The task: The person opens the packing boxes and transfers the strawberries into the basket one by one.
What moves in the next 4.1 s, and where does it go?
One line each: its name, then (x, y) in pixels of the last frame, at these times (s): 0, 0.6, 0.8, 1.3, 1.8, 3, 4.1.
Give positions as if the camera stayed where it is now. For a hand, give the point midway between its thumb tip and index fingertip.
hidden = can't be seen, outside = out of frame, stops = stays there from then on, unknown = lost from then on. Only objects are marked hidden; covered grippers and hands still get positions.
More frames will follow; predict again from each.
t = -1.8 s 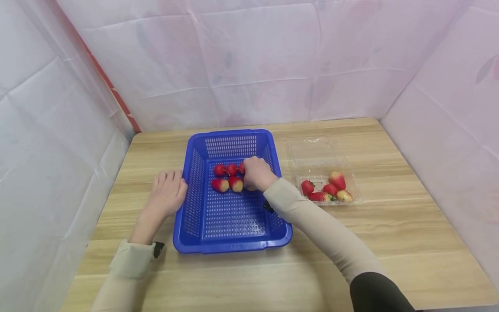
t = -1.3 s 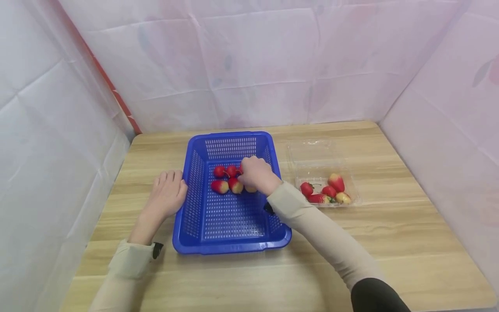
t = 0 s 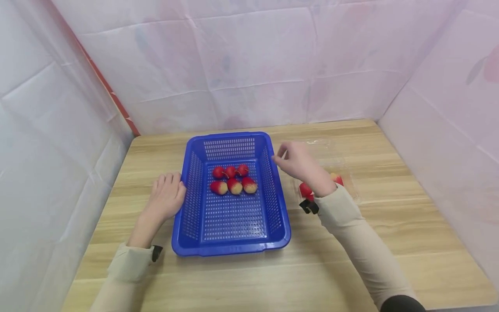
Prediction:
small red strawberry: (305, 190) (305, 190) (305, 190) (305, 190) (307, 188) (308, 179) (271, 158)
right hand: (284, 159) (320, 167) (321, 176) (316, 189) (319, 191) (316, 181) (278, 160)

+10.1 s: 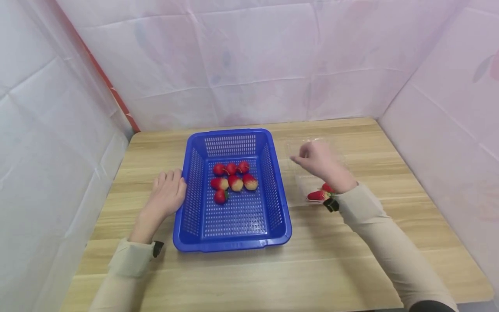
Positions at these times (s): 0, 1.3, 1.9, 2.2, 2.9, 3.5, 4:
red and cream strawberry: (328, 178) (325, 177) (322, 179) (322, 178) (318, 170) (302, 164) (276, 162)
right hand: (306, 162) (335, 181) (331, 180) (330, 178) (324, 174) (311, 169) (283, 164)

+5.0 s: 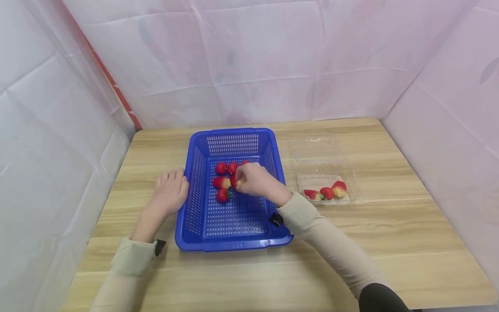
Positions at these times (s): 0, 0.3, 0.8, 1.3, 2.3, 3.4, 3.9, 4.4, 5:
red and cream strawberry: (238, 182) (237, 189) (238, 195) stops
right hand: (245, 186) (242, 193) (242, 199) (245, 202) (243, 199) (265, 170) (308, 166) (328, 186) (324, 196)

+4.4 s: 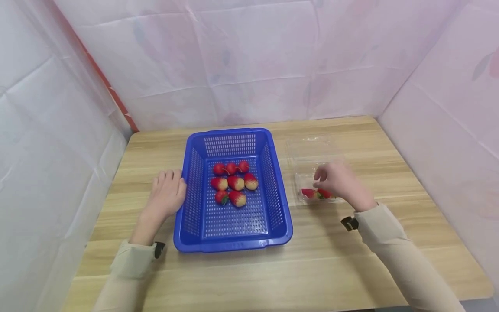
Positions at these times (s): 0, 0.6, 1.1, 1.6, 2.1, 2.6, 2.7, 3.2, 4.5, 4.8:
long red strawberry with pale top: (310, 193) (309, 193) (310, 190) (311, 185) (311, 183) (311, 184) (311, 186) (310, 188) (309, 156) (297, 147)
right hand: (326, 184) (322, 194) (320, 193) (322, 188) (323, 186) (323, 186) (321, 188) (321, 191) (320, 157) (306, 149)

